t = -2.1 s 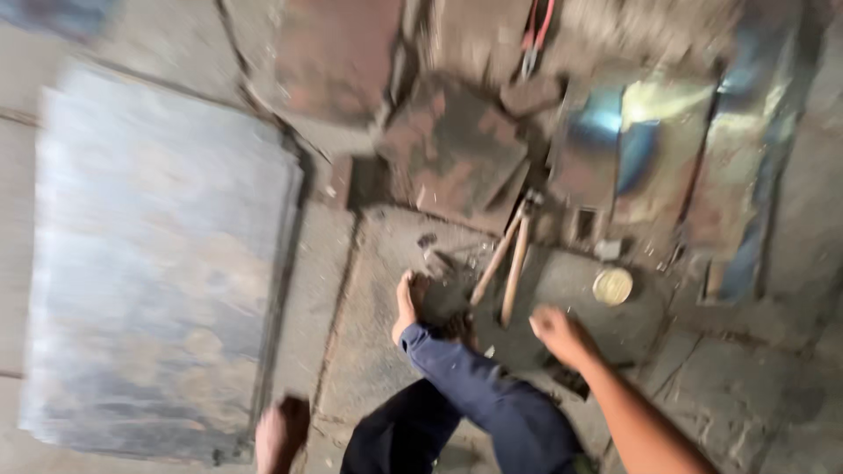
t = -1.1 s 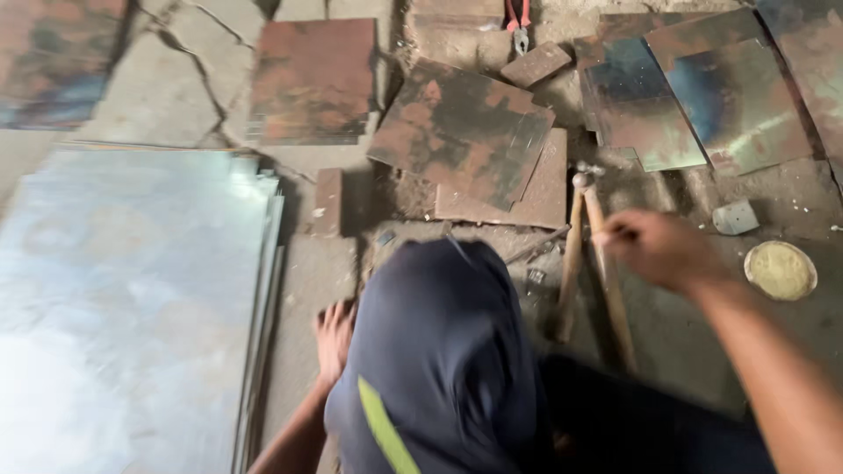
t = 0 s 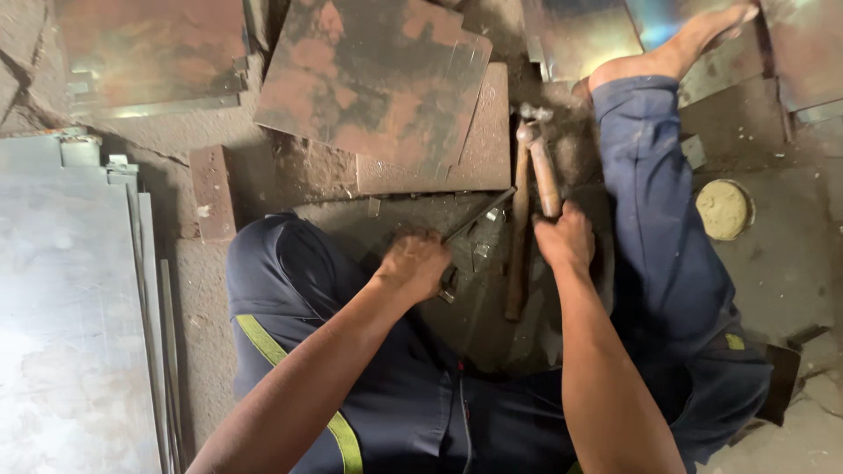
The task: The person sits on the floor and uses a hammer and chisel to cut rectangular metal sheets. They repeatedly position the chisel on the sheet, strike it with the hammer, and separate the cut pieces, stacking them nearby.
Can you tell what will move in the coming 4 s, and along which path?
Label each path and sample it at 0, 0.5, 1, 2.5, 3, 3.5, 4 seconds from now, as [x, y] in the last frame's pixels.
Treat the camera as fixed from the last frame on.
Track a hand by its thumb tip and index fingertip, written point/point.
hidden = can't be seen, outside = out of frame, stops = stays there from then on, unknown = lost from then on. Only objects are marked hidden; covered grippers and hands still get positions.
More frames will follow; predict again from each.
ball-peen hammer with light wooden handle: [545, 187] [553, 177] [509, 182] [560, 216] [558, 216] [564, 213] [568, 206]
short steel chisel: [445, 279] [369, 94] [425, 104] [475, 115] [464, 112] [475, 117] [477, 110]
rust-patched notched metal sheet: [374, 76] [374, 76] [379, 84] [393, 76] stops
left hand: [432, 276]/[434, 253] [364, 92]/[380, 83] [431, 133]/[400, 67] [478, 132]/[472, 118] [467, 130]/[460, 122] [481, 139]/[460, 126] [484, 133]/[466, 118]
right hand: [534, 218]/[558, 213] [542, 210]/[556, 216] [505, 210]/[515, 217] [549, 226]/[543, 234] [549, 227]/[541, 235] [554, 225]/[546, 232] [559, 216]/[552, 225]

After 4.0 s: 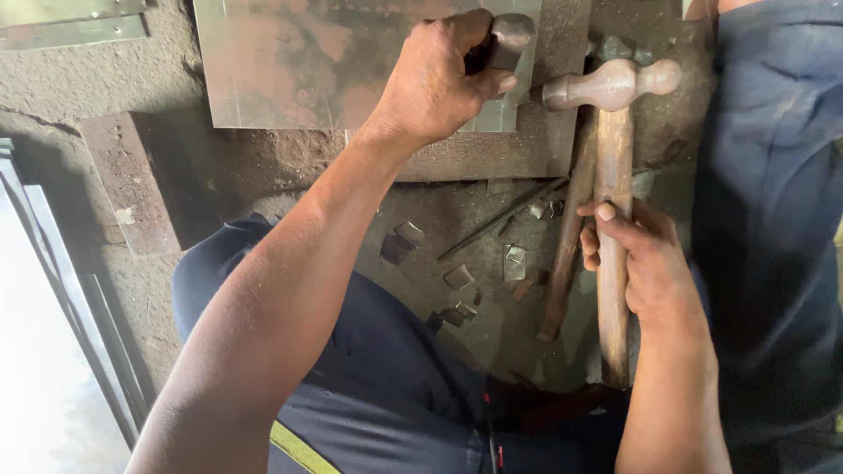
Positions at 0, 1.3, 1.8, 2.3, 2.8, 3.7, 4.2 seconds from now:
ball-peen hammer with light wooden handle: [614, 191] [797, 195] outside [636, 198] [776, 209] [681, 191] [652, 205]
short steel chisel: [504, 46] [509, 42] [525, 48] [529, 57] [516, 47] [501, 27] [491, 44]
left hand: [511, 83]/[485, 57] [514, 79]/[500, 57] [526, 81]/[501, 58] [528, 82]/[508, 67] [521, 81]/[495, 58] [506, 48]/[504, 6] [504, 76]/[472, 57]
right hand: [600, 209]/[587, 212] [704, 257]/[729, 248] [793, 306]/[805, 298] [623, 245]/[636, 235] [702, 269]/[723, 246] [634, 236]/[648, 220] [613, 241]/[624, 229]

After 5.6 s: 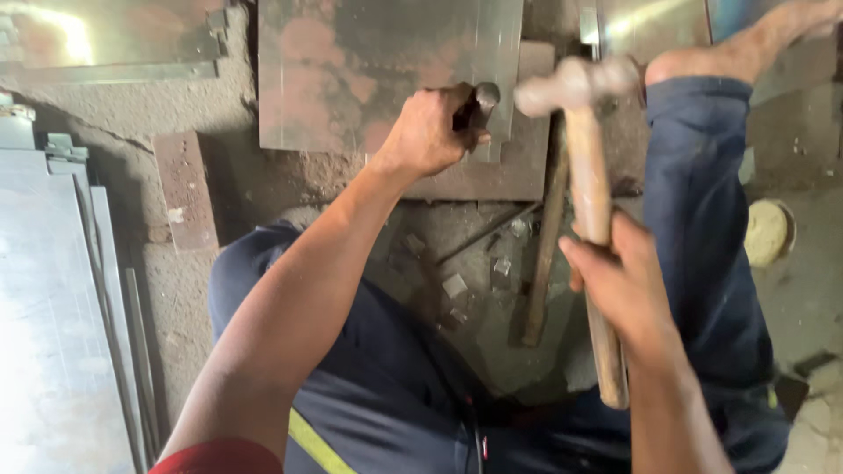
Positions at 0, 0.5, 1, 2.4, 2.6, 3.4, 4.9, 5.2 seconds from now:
ball-peen hammer with light wooden handle: [593, 204] [617, 206] [669, 203] [618, 248] [626, 203] stops
short steel chisel: [481, 107] [481, 104] [488, 107] [411, 84] [395, 87] [477, 196] [510, 217] [507, 215]
rust-patched notched metal sheet: [385, 68] [385, 68] [385, 68] [404, 65] [398, 58] [449, 117] [455, 129] [459, 139]
small square metal offcut: hidden hidden hidden [472, 152] [472, 152] [517, 186] [550, 183] [546, 182]
left hand: [484, 137]/[467, 111] [492, 131]/[466, 113] [498, 132]/[474, 110] [437, 111]/[399, 29] [430, 102]/[369, 29] [452, 201]/[484, 154] [488, 225]/[515, 175] [483, 227]/[510, 178]
right hand: [567, 243]/[577, 230] [575, 256]/[583, 246] [607, 261]/[613, 241] [574, 233]/[577, 232] [589, 217]/[603, 208] [523, 200]/[521, 201] [551, 196]/[549, 192] [548, 195]/[547, 195]

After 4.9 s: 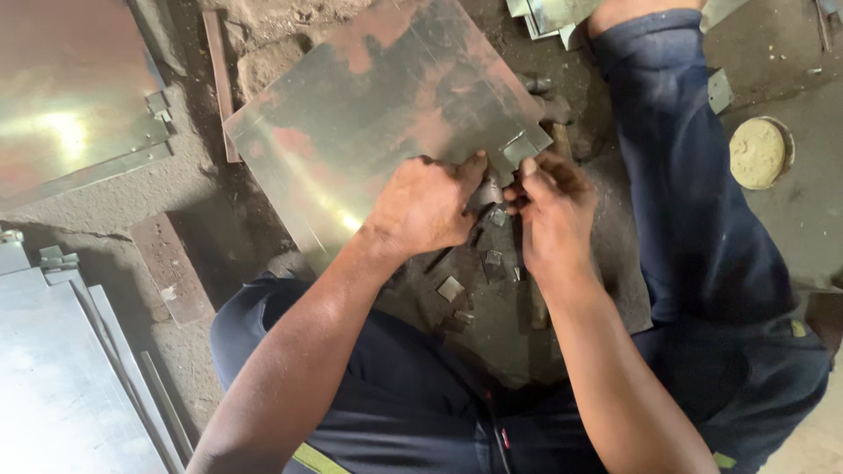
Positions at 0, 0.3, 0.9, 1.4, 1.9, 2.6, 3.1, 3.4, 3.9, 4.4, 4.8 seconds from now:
ball-peen hammer with light wooden handle: [560, 137] [560, 137] [560, 137] [560, 137] [560, 137] [560, 137] [560, 137] [560, 137] [560, 137] [560, 137] [556, 230]
short steel chisel: [485, 195] [481, 193] [479, 208] [478, 204] [476, 212] [476, 216] [472, 209] [470, 205] [473, 204] [449, 156] [430, 133]
rust-patched notched metal sheet: [382, 129] [381, 135] [380, 134] [383, 134] [382, 139] [382, 140] [369, 137] [367, 132] [368, 131] [339, 111] [323, 106]
small square metal offcut: [519, 150] [515, 151] [510, 161] [511, 158] [507, 162] [509, 172] [500, 167] [499, 167] [502, 165] [454, 228] [454, 228]
left hand: [465, 208]/[479, 153] [461, 212]/[475, 156] [462, 215]/[477, 165] [459, 215]/[475, 165] [460, 223]/[482, 168] [452, 222]/[477, 178] [452, 215]/[464, 188] [447, 212]/[456, 193] [450, 208]/[460, 189] [433, 173]/[439, 143] [435, 151]/[419, 100]
right hand: [522, 163]/[521, 160] [519, 163]/[519, 163] [515, 164]/[519, 163] [510, 158]/[508, 159] [516, 183]/[515, 177] [530, 166]/[532, 150] [503, 184]/[505, 184] [501, 182]/[503, 191] [505, 175]/[504, 183] [525, 198]/[561, 176] [551, 197]/[553, 199]

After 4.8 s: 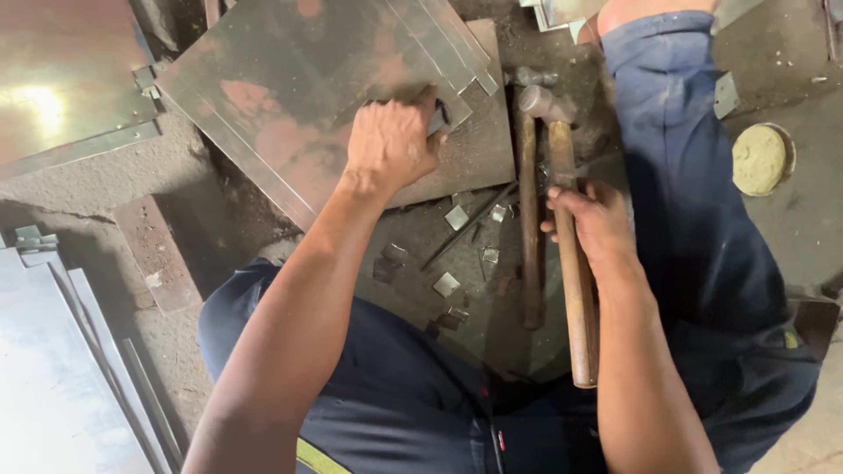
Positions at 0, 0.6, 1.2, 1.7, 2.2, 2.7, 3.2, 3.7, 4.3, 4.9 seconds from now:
ball-peen hammer with light wooden handle: [569, 224] [510, 126] [494, 138] [484, 155] [585, 173] [660, 195] [657, 181] [607, 184] [566, 207] [498, 231]
short steel chisel: [436, 120] [435, 84] [440, 83] [437, 84] [389, 90] [414, 159] [345, 95] [356, 84] [340, 138] [307, 78]
rust-patched notched metal sheet: [327, 86] [311, 74] [312, 79] [311, 88] [323, 69] [396, 129] [347, 44] [364, 29] [392, 59] [420, 36]
left hand: [440, 139]/[426, 85] [445, 99]/[416, 58] [449, 99]/[419, 71] [447, 102]/[420, 72] [417, 94]/[373, 84] [436, 176]/[405, 159] [369, 128]/[329, 101] [357, 113]/[350, 83] [337, 141]/[345, 117] [342, 67]/[305, 79]
right hand: [556, 192]/[557, 194] [520, 149]/[545, 84] [517, 163]/[544, 102] [509, 172]/[533, 111] [536, 163]/[567, 105] [588, 162]/[626, 119] [576, 157]/[611, 117] [550, 169]/[583, 120] [510, 189]/[532, 134] [495, 214]/[505, 156]

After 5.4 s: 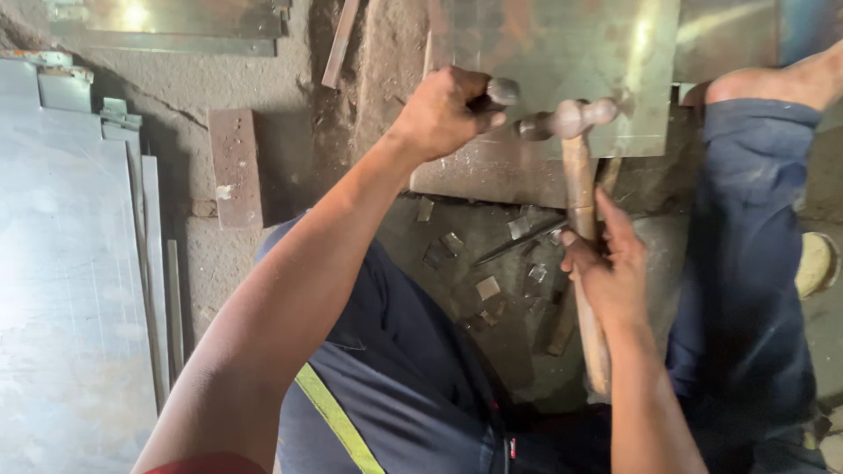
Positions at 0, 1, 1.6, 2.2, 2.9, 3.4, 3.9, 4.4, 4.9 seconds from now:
ball-peen hammer with light wooden handle: [582, 221] [604, 223] [603, 219] [837, 292] [690, 230] [691, 224] [762, 212] outside [631, 201]
short steel chisel: [493, 96] [496, 101] [492, 100] [487, 104] [479, 94] stops
left hand: [499, 118]/[496, 100] [500, 127]/[481, 117] [497, 127]/[477, 117] [493, 127]/[486, 111] [486, 116]/[490, 92] [488, 122]/[477, 107] [488, 122]/[484, 104] [490, 123]/[481, 110] [487, 115]/[482, 99]
right hand: [566, 239]/[593, 190] [591, 243]/[613, 193] [592, 243]/[615, 192] [811, 235]/outside [664, 254]/[667, 239] [659, 255]/[665, 233] [707, 251]/[723, 219] [780, 258]/[803, 237] [602, 225]/[614, 211]

